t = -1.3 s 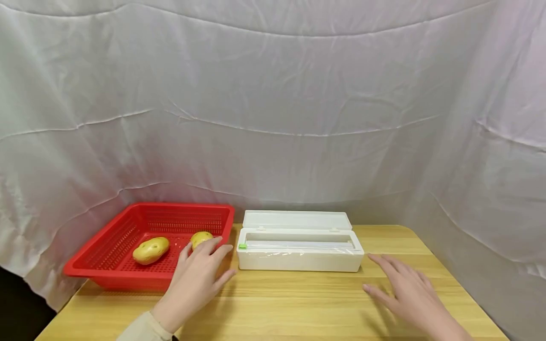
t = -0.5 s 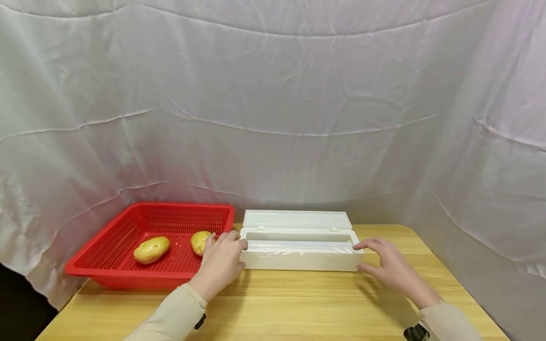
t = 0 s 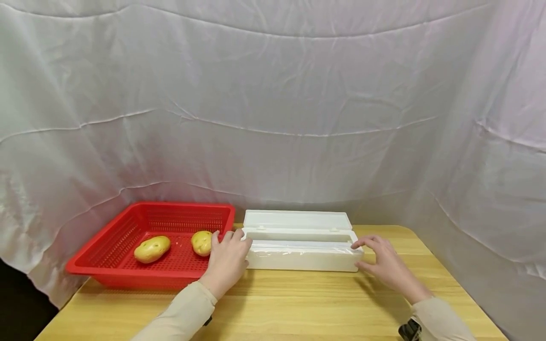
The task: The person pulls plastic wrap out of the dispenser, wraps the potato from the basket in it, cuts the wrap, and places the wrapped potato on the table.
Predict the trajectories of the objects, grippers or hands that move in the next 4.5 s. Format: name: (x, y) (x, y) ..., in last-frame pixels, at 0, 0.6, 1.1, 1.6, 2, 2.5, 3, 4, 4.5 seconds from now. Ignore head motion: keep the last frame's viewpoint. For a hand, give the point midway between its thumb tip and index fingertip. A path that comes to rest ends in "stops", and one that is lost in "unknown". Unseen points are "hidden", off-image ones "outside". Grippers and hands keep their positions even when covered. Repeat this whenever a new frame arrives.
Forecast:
clear plastic wrap: (300, 248) (302, 249) (301, 248) (302, 248) (303, 247) (303, 246) (302, 242) (301, 238) (300, 235)
left hand: (249, 254) (249, 249) (249, 248) (250, 250) (255, 248) (255, 247) (250, 243) (251, 232) (251, 227)
right hand: (355, 256) (353, 255) (352, 252) (352, 253) (353, 252) (353, 250) (355, 244) (353, 236) (353, 229)

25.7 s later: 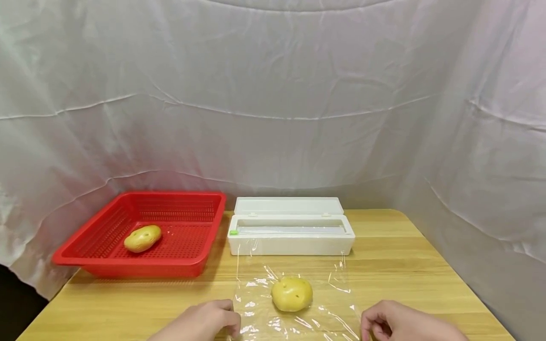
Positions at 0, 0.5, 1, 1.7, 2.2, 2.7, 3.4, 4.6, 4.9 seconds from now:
left hand: outside outside outside (235, 334) (237, 319) (233, 302) (232, 293) (238, 313) (239, 312)
right hand: outside outside outside outside (363, 320) (362, 300) (356, 295) (356, 318) (357, 315)

